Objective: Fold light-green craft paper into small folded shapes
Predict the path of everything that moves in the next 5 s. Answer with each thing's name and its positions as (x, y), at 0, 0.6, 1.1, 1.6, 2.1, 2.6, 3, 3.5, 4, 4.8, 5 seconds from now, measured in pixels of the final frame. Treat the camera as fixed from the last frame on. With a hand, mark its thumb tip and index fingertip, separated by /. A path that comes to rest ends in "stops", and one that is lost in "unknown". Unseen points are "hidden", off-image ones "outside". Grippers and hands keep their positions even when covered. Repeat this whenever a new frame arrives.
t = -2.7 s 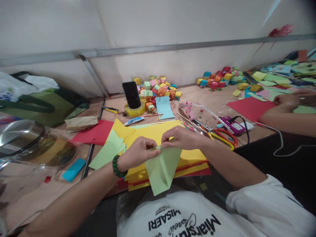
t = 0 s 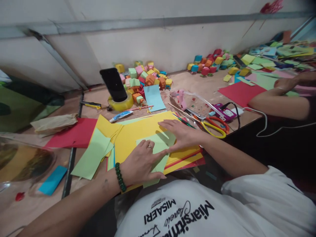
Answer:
light-green paper sheet with triangular fold: (158, 148) (160, 145) (161, 144) (160, 144) (158, 143) (158, 141) (155, 134) (152, 137) (151, 141) (148, 142) (151, 141)
left hand: (167, 179)/(168, 150) (165, 181)/(167, 152) (166, 181)/(167, 153) (171, 177)/(168, 153) (173, 183)/(170, 153) (167, 174)/(170, 152) (176, 176)/(167, 146) (172, 189)/(163, 155) (168, 188)/(157, 163) (164, 183)/(157, 163) (162, 182)/(156, 164)
right hand: (167, 152)/(156, 125) (176, 136)/(168, 117) (178, 126)/(169, 125) (175, 135)/(174, 136) (172, 135)/(170, 130) (170, 132)/(176, 129) (170, 129)/(170, 124) (167, 140)/(167, 137) (161, 149)/(166, 137) (157, 159)/(157, 147) (164, 145)/(165, 136)

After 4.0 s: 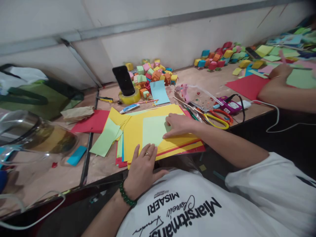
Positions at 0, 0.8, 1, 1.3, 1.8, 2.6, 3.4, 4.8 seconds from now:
light-green paper sheet with triangular fold: (154, 129) (151, 129) (154, 130) (156, 128) (157, 128) (155, 130) (162, 133) (160, 128)
left hand: (167, 168)/(159, 148) (164, 165)/(159, 148) (162, 164)/(158, 149) (161, 164)/(158, 149) (159, 165)/(157, 149) (151, 155)/(140, 137) (144, 148)/(152, 145) (145, 134)/(140, 141)
right hand: (164, 137)/(169, 127) (159, 145)/(160, 135) (167, 134)/(168, 127) (177, 121)/(178, 119) (180, 114)/(183, 113) (159, 124)/(165, 118) (178, 140)/(170, 141) (172, 131)/(180, 133)

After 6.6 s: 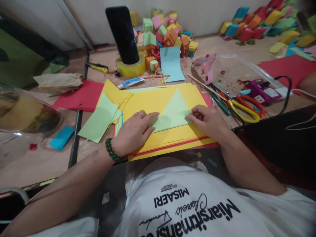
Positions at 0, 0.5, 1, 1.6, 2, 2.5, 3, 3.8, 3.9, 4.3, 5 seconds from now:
light-green paper sheet with triangular fold: (173, 113) (174, 113) (173, 114) (171, 113) (175, 112) (181, 111) (194, 134) (191, 124) (195, 132) (175, 103) (171, 112)
left hand: (152, 126)/(158, 115) (149, 131)/(159, 131) (142, 134)/(157, 134) (153, 140)/(158, 134) (160, 131)/(162, 127) (162, 124)/(169, 119) (167, 123)/(158, 131) (164, 121)/(158, 127) (162, 119)/(157, 128) (144, 124)/(162, 121) (168, 124)/(164, 102)
right hand: (187, 117)/(193, 118) (190, 114)/(190, 109) (187, 127)/(174, 128) (188, 129)/(177, 129) (206, 121)/(192, 122) (197, 123)/(194, 109) (212, 113)/(211, 117) (225, 108)/(214, 112) (225, 107)/(211, 110) (260, 92)/(244, 84) (230, 104)/(232, 105)

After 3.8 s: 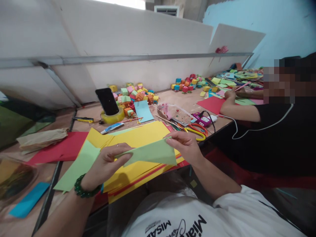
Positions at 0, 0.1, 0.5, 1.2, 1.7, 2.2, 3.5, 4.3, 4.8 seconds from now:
light-green paper sheet with triangular fold: (152, 153) (156, 158) (144, 140) (147, 146) (146, 146) (147, 147) (150, 147) stops
green craft knife: (179, 131) (179, 131) (179, 131) (179, 131) (179, 131) (201, 142) (173, 156) (168, 158) (167, 160)
left hand: (134, 154)/(133, 160) (133, 153)/(133, 160) (123, 160)/(136, 154) (146, 156)/(141, 139) (145, 155)/(142, 151) (142, 152)/(139, 154) (151, 161)/(157, 151) stops
right hand: (165, 140)/(164, 142) (166, 139)/(163, 141) (182, 127)/(176, 124) (187, 132)/(189, 132) (180, 133)/(182, 133) (209, 144)/(205, 142) (183, 154)/(178, 153) (181, 159)/(174, 157) (178, 160)/(172, 157)

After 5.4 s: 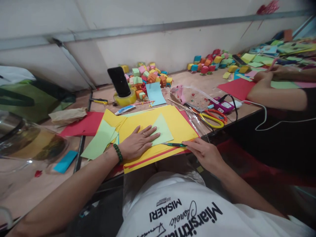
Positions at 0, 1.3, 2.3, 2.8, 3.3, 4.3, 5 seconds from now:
light-green paper sheet with triangular fold: (161, 131) (159, 132) (159, 132) (155, 131) (152, 130) (148, 133) (148, 133)
green craft knife: (176, 145) (160, 149) (148, 153) (191, 111) (191, 114) stops
light-green paper offcuts: (100, 140) (100, 140) (100, 140) (100, 140) (100, 140) (99, 140) (78, 125)
left hand: (151, 142)/(160, 135) (150, 140)/(159, 133) (151, 142)/(158, 133) (152, 144)/(152, 128) (145, 138)/(145, 130) (101, 144)/(95, 136) (92, 133)/(89, 128)
right hand: (187, 146)/(180, 143) (172, 150)/(167, 147) (159, 157)/(155, 153) (200, 118)/(196, 113) unknown

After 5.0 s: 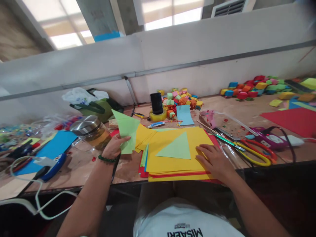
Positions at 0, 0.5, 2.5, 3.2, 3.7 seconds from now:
light-green paper offcuts: (127, 130) (163, 122) (158, 124) (159, 133) (162, 133)
left hand: (133, 137)/(132, 133) (163, 133)/(163, 130) unknown
right hand: (198, 154)/(195, 149) (195, 135)/(191, 121) (170, 133)/(162, 133) (169, 136)/(164, 137) (168, 132)/(174, 137)

